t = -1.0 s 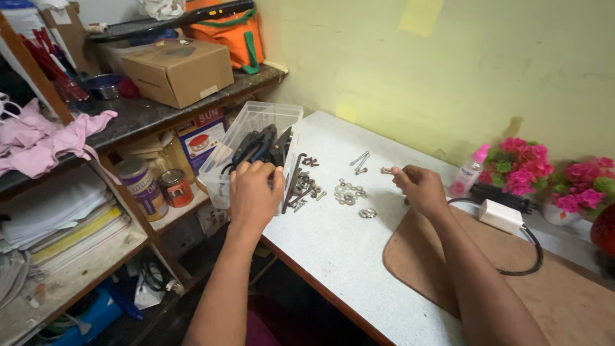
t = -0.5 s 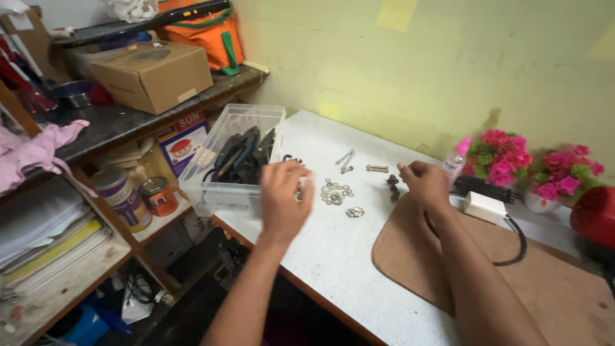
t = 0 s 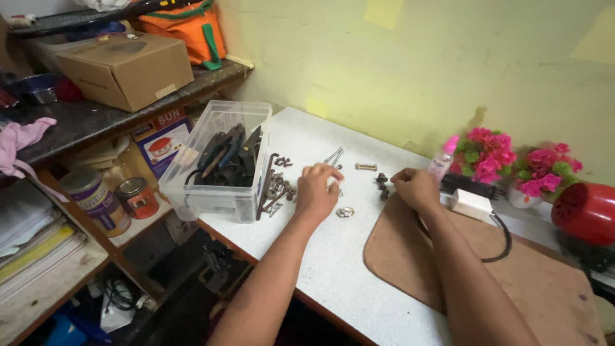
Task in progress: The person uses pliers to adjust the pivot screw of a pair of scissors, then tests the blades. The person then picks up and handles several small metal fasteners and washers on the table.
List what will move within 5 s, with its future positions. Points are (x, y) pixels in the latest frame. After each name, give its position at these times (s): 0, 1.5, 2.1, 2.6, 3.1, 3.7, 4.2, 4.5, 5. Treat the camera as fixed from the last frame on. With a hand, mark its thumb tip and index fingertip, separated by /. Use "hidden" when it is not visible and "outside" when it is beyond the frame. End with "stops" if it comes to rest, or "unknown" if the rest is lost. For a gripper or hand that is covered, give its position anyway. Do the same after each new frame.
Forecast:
short black bolt: (381, 179) (339, 170) (337, 171) (328, 168) hidden hidden hidden hidden hidden
short black bolt: (384, 193) (384, 193) (384, 193) (384, 193) (384, 193) (384, 193) (376, 184) (348, 183) (348, 179)
left hand: (337, 186)/(341, 181) (331, 169)/(330, 166) (333, 168)/(331, 167) (318, 173)/(314, 169) (226, 178)/(223, 185) (325, 204)/(322, 195) (345, 189)/(345, 187) (346, 190)/(347, 176) (343, 184)/(342, 181)
right hand: (398, 181)/(396, 179) (343, 175)/(349, 168) (344, 172)/(348, 169) (338, 174)/(341, 166) (336, 186)/(343, 188) (385, 177)/(393, 175) (371, 192)/(372, 186) (359, 188)/(353, 181) (353, 186)/(349, 176)

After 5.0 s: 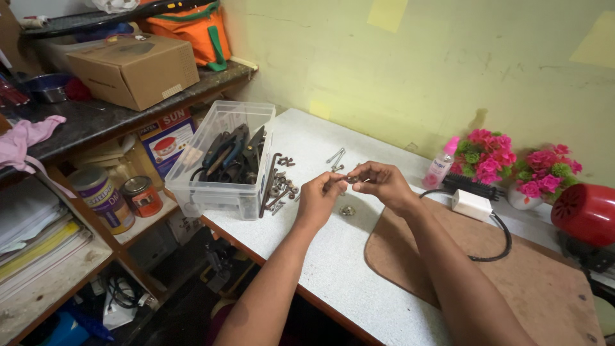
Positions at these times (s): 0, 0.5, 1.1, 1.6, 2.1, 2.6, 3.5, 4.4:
left hand: (345, 184)/(345, 181) (346, 187)/(344, 179) (345, 187)/(346, 181) (345, 186)/(346, 181) (347, 186)/(345, 181) (346, 183)/(345, 188) (347, 180)/(349, 191) (248, 165)/(244, 177)
right hand: (355, 187)/(352, 177) (352, 188)/(353, 170) (345, 189)/(356, 182) (350, 193)/(348, 171) (350, 186)/(349, 176) (353, 182)/(350, 173) (351, 185)/(347, 178) (338, 190)/(342, 195)

